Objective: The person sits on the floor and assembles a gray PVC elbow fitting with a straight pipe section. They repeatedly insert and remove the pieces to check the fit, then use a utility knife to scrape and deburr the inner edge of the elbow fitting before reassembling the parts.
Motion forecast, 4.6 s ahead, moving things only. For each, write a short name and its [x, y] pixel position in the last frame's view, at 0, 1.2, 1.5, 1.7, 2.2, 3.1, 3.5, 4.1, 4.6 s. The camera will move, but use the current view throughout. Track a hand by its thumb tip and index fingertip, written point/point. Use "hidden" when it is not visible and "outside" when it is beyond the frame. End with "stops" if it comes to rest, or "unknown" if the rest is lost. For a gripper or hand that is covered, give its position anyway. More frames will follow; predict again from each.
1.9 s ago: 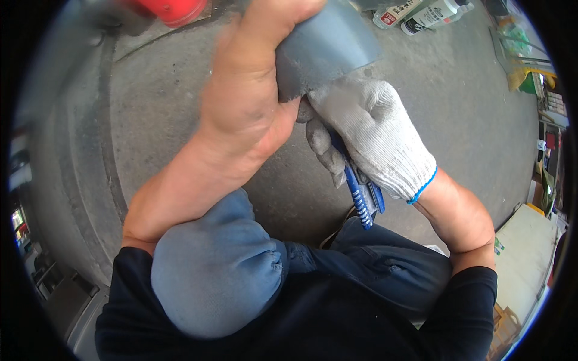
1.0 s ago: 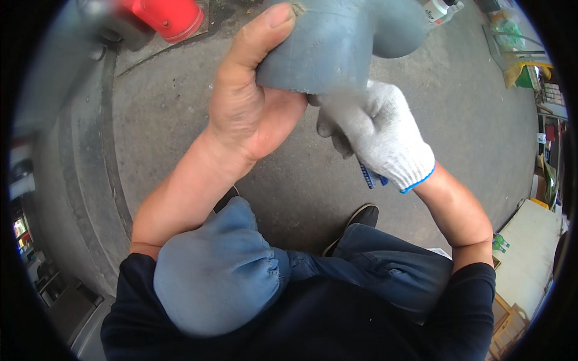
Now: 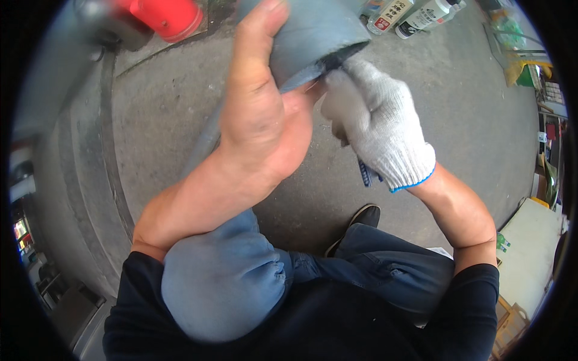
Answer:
gray PVC elbow fitting: [312, 34] [313, 50] [320, 49] [303, 43] [267, 38] [284, 48] [294, 48] [290, 61] [322, 129]
blue utility knife: [361, 162] [358, 171] [351, 180] [357, 166] [362, 144] [325, 63] [337, 113] [365, 57] [389, 148]
left hand: [208, 27]/outside outside/[304, 3] [230, 26]/[320, 14] [245, 14]/[317, 22] [219, 11]/[261, 16] [233, 14]/outside [242, 19]/[287, 7] [266, 37]/[288, 56] [301, 168]/[329, 70]
right hand: [338, 86]/[326, 75] [322, 85]/[319, 92] [309, 90]/[303, 112] [316, 83]/[304, 112] [355, 116]/[342, 119] [320, 72]/[335, 71] [315, 84]/[325, 92] [343, 69]/[354, 50] [361, 121]/[358, 135]

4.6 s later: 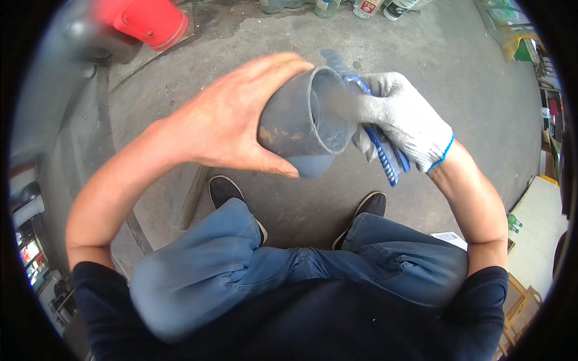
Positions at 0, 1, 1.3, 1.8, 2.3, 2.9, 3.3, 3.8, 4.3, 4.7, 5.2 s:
gray PVC elbow fitting: [303, 119] [227, 221] [236, 211] [244, 202] [257, 159] [295, 134] [322, 110] [349, 84] [362, 130] [367, 154] [376, 170]
blue utility knife: [375, 131] [269, 188] [277, 194] [283, 199] [333, 120] [322, 123] stops
straight gray PVC pipe: [206, 136] [206, 136] [206, 136] [206, 136] [206, 136] [206, 136] [206, 136] [229, 164] [236, 201] [244, 229] [235, 236]
left hand: [286, 160]/[302, 59] [231, 245]/[252, 183] [239, 243]/[262, 179] [240, 238]/[269, 168] [262, 168]/[245, 133] [284, 164]/[268, 90] [255, 121]/[232, 77] [277, 152]/[275, 87] [297, 194]/[306, 115] [307, 219]/[320, 143] [305, 237]/[326, 162]
right hand: [342, 106]/[341, 121] [281, 196]/[283, 188] [287, 201]/[291, 195] [284, 204]/[294, 213] [340, 129]/[336, 116] [331, 90]/[294, 131] [336, 107]/[330, 96] [355, 116]/[365, 56] [367, 178]/[374, 73] [373, 206]/[377, 93] [376, 228]/[387, 110]

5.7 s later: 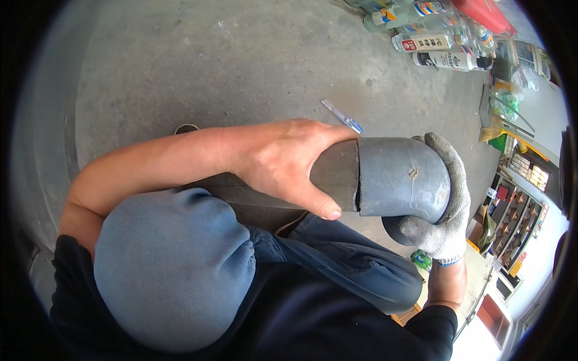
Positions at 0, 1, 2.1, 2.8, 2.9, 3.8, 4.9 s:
gray PVC elbow fitting: [406, 179] [409, 180] [407, 185] [402, 190] [394, 192] [396, 226] [451, 149]
straight gray PVC pipe: [262, 197] [260, 199] [254, 203] [263, 192] [242, 185] [308, 228] [284, 147]
left hand: [325, 216]/[360, 149] [325, 214]/[365, 145] [328, 219]/[371, 152] [319, 223]/[364, 149] [281, 223]/[327, 167] [292, 253]/[342, 199] [339, 192]/[376, 118]
right hand: [399, 224]/[426, 135] [401, 223]/[422, 137] [395, 234]/[428, 137] [383, 239]/[431, 148] [378, 244]/[429, 146] [396, 271]/[406, 177] [456, 207]/[468, 83]

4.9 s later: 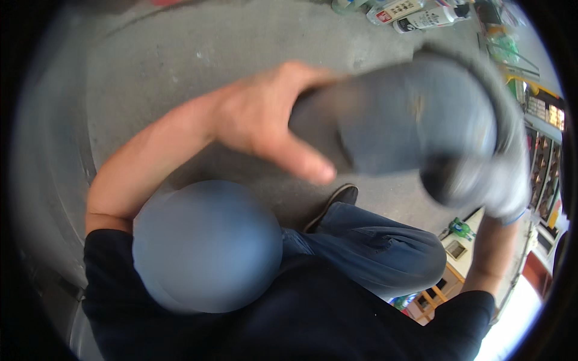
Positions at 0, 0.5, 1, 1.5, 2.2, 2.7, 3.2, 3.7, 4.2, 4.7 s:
gray PVC elbow fitting: [424, 122] [445, 58] [445, 99] [446, 118] [451, 128] [450, 132] [424, 140] [491, 130] hidden [539, 102]
straight gray PVC pipe: [253, 162] [280, 115] [304, 117] [309, 129] [311, 133] [313, 136] [302, 146] [316, 123] [388, 43] [396, 103]
left hand: [319, 187]/[355, 107] [374, 102]/[378, 31] [386, 113]/[395, 91] [382, 141]/[397, 114] [381, 148]/[407, 103] [377, 148]/[402, 109] [370, 165]/[401, 119] [408, 130]/[446, 46] [462, 28]/outside [478, 109]/[492, 30]
right hand: [434, 183]/[433, 44] [448, 9]/[427, 20] [469, 106]/[445, 53] [488, 98]/[449, 80] [495, 107]/[457, 84] [504, 122]/[464, 93] [458, 144]/[443, 96] [505, 174]/[511, 91] unknown

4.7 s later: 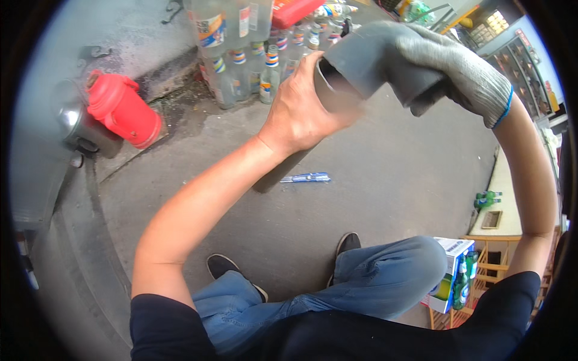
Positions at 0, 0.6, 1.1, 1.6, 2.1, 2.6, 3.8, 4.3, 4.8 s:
gray PVC elbow fitting: [384, 59] [419, 93] [421, 100] [438, 121] [435, 125] [439, 130] [440, 116] [438, 116] [404, 62]
straight gray PVC pipe: [294, 158] [368, 117] [369, 120] [379, 136] [379, 144] [386, 152] [342, 159] [337, 156] [310, 142]
left hand: [355, 114]/[326, 51] [374, 136]/[369, 85] [377, 148]/[375, 88] [379, 163]/[385, 103] [375, 169]/[382, 105] [378, 175]/[386, 114] [391, 152]/[401, 110] [391, 149]/[400, 100] [362, 111]/[346, 57]
right hand: [399, 43]/[389, 37] [422, 119]/[432, 63] [423, 135]/[430, 63] [443, 169]/[445, 81] [437, 172]/[439, 86] [443, 173]/[439, 90] [446, 153]/[446, 78] [439, 150]/[448, 79] [404, 75]/[412, 42]

